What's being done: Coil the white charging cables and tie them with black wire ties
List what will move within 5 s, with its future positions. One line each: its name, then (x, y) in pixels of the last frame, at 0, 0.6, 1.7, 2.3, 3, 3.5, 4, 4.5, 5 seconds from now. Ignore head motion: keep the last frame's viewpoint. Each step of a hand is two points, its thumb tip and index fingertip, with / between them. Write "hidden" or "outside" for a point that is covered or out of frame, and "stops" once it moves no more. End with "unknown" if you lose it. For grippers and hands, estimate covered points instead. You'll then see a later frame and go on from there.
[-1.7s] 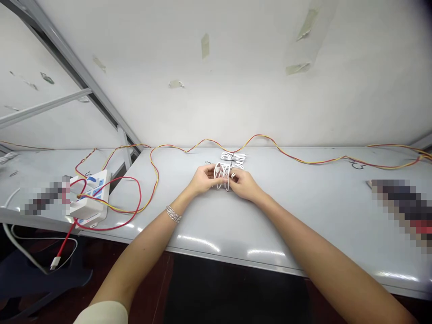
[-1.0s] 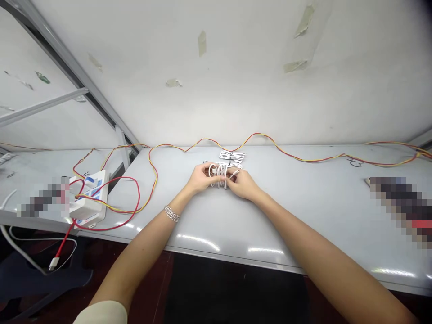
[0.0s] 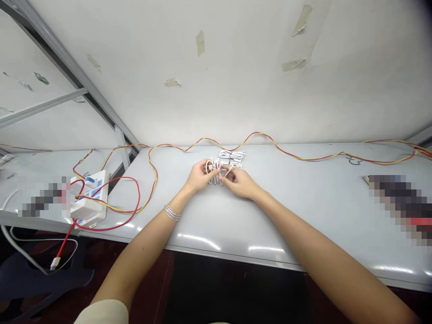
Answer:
right hand: (219, 178)/(217, 168) (220, 179)/(217, 169) (219, 180)/(216, 174) (219, 180)/(215, 177) (218, 180)/(221, 181) (218, 180)/(221, 179) (220, 179)/(222, 180) (224, 170)/(225, 172) (219, 176)/(222, 176)

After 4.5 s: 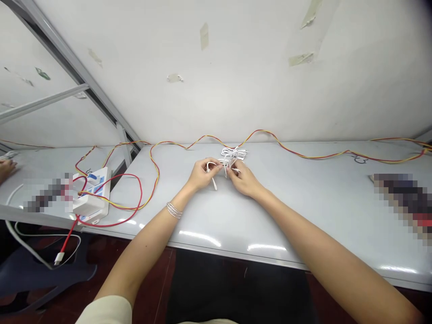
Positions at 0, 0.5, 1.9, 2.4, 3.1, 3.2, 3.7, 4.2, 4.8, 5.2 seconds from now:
left hand: (224, 167)/(221, 168) (223, 168)/(221, 167) (220, 161)/(218, 161) (218, 160)/(218, 160) (217, 171)/(220, 160) (219, 175)/(221, 160) (229, 185)/(227, 168) (225, 177)/(227, 169) (222, 170)/(224, 168) (221, 169)/(224, 167)
right hand: (226, 168)/(228, 170) (221, 174)/(225, 174) (234, 160)/(235, 166) (234, 160)/(236, 166) (235, 173)/(232, 160) (234, 172)/(232, 160) (230, 175)/(226, 158) (231, 172)/(225, 158) (229, 170)/(225, 159) (228, 170)/(224, 166)

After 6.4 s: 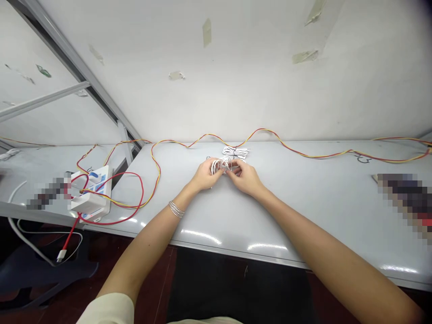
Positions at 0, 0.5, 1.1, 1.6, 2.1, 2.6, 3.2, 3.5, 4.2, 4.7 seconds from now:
left hand: (224, 170)/(224, 165) (225, 168)/(221, 166) (228, 170)/(222, 165) (225, 167)/(224, 163) (226, 169)/(225, 161) (225, 170)/(225, 160) (224, 173)/(226, 158) (223, 168)/(219, 155) (221, 166)/(219, 151) (218, 168)/(222, 167)

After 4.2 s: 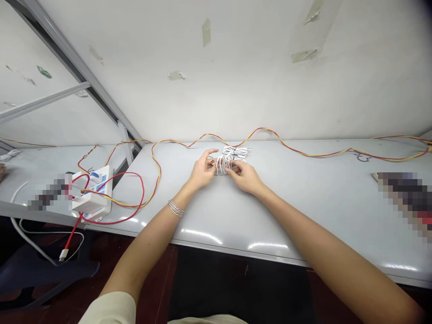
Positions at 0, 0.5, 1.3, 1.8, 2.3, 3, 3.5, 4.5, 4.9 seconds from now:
left hand: (221, 166)/(219, 151) (218, 168)/(222, 167) (221, 168)/(224, 168) unknown
right hand: (226, 170)/(224, 165) (227, 167)/(227, 173) (225, 169)/(225, 163) (224, 170)/(225, 166) (224, 170)/(228, 167) (227, 167)/(229, 166) (233, 161)/(234, 164) (232, 167)/(231, 165) (231, 169)/(229, 164)

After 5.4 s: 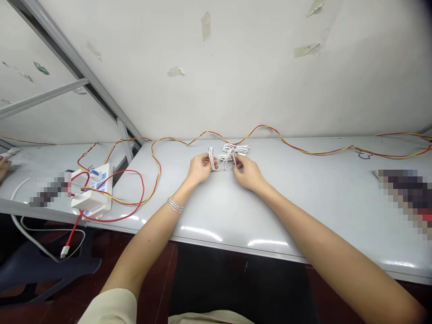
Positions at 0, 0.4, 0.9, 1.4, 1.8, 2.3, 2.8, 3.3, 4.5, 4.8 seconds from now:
left hand: (214, 163)/(216, 161) (213, 160)/(212, 159) (209, 158)/(208, 158) (212, 159)/(212, 159) (212, 158)/(209, 156) (213, 157)/(211, 156) (218, 159)/(216, 160) (223, 162)/(220, 161) (229, 167)/(227, 165) (224, 164)/(224, 165)
right hand: (234, 167)/(230, 161) (238, 166)/(234, 158) (240, 165)/(236, 161) (242, 164)/(236, 159) (242, 164)/(237, 159) (242, 165)/(237, 160) (239, 165)/(234, 161) (229, 165)/(232, 165) (225, 170)/(224, 164) (230, 170)/(226, 164)

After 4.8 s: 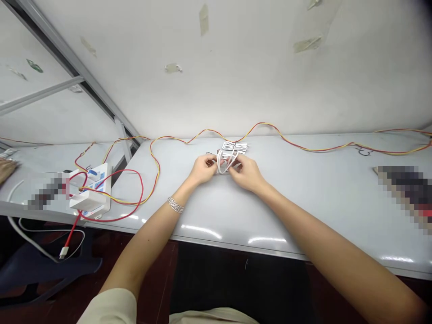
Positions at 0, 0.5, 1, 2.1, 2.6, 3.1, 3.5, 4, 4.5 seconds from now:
right hand: (230, 168)/(226, 163) (228, 168)/(228, 166) (234, 165)/(230, 162) (234, 160)/(235, 159) (236, 159)/(234, 160) (232, 165)/(226, 159) (230, 166)/(220, 159) (232, 169)/(223, 160) (225, 165)/(226, 165)

